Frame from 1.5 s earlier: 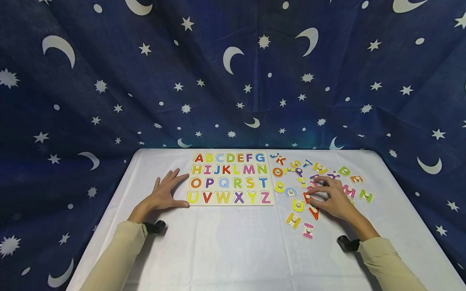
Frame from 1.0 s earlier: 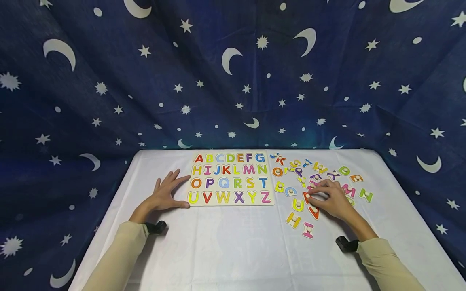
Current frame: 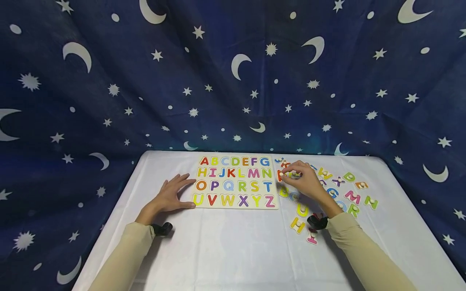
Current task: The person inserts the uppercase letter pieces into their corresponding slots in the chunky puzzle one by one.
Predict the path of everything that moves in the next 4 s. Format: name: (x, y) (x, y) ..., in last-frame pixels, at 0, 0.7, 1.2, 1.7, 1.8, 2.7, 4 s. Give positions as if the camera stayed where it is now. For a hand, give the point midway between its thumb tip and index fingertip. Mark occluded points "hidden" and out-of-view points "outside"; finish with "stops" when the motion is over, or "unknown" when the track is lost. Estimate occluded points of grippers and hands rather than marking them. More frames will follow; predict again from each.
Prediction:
red letter A piece: (280, 175) (231, 160) (213, 157) (203, 160) stops
right hand: (283, 176) (234, 160) (216, 157) (205, 160) (204, 160) (204, 161) (253, 163)

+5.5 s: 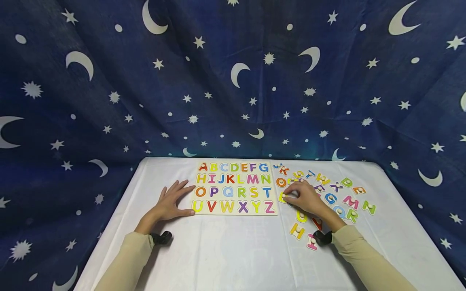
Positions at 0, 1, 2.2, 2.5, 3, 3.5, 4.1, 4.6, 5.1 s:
yellow letter B piece: (283, 197) (282, 192) (228, 161) (218, 163) (212, 167) stops
right hand: (285, 198) (286, 192) (230, 162) (220, 163) (214, 167) (214, 168) (216, 165) (237, 165) (283, 180)

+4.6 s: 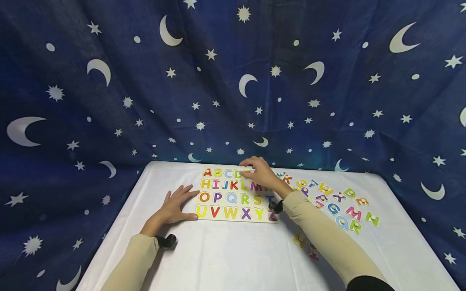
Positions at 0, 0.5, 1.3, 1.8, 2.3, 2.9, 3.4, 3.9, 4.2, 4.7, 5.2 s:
light blue letter C piece: (297, 211) (297, 211) (297, 211) (297, 210) (297, 207) (278, 186) (257, 175) (237, 169) (231, 173) stops
right hand: (242, 171) (287, 187) (300, 210) (300, 211) (301, 207) (281, 185) (258, 175) (238, 169) (233, 171) (230, 174) (228, 174)

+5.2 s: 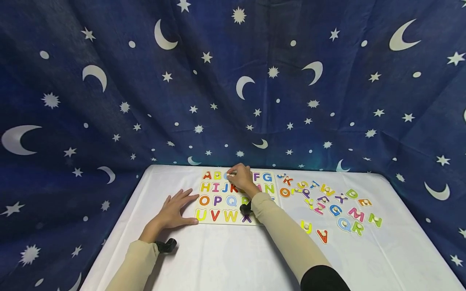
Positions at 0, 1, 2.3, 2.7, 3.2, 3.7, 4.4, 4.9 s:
green letter D piece: (352, 193) (352, 193) (352, 193) (352, 193) (352, 193) (351, 192) (351, 191) (335, 178)
right hand: (228, 176) (241, 174) (330, 175) (351, 182) (357, 193) (357, 194) (358, 192) (341, 178)

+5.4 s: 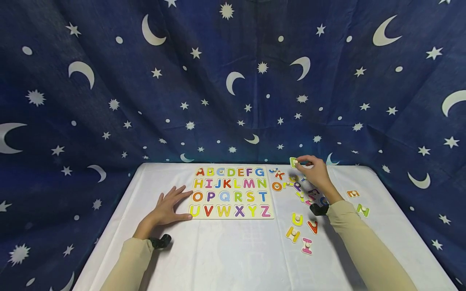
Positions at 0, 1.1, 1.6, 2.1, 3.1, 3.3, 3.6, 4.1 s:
green letter D piece: (293, 162) (234, 168) (230, 172) stops
right hand: (298, 162) (237, 167) (232, 172) (232, 172) (249, 165) (260, 165) (283, 164) (328, 170)

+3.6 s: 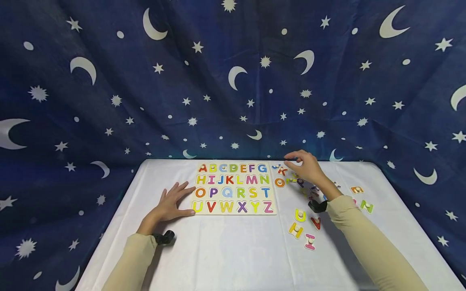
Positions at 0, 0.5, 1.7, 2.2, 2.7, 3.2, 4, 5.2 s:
orange letter E piece: (357, 190) hidden (357, 190) (357, 190) (356, 189) (347, 177) (302, 164) (247, 165)
right hand: (286, 160) (332, 166) (364, 191) (364, 192) (364, 191) (354, 178) (306, 164) (249, 164)

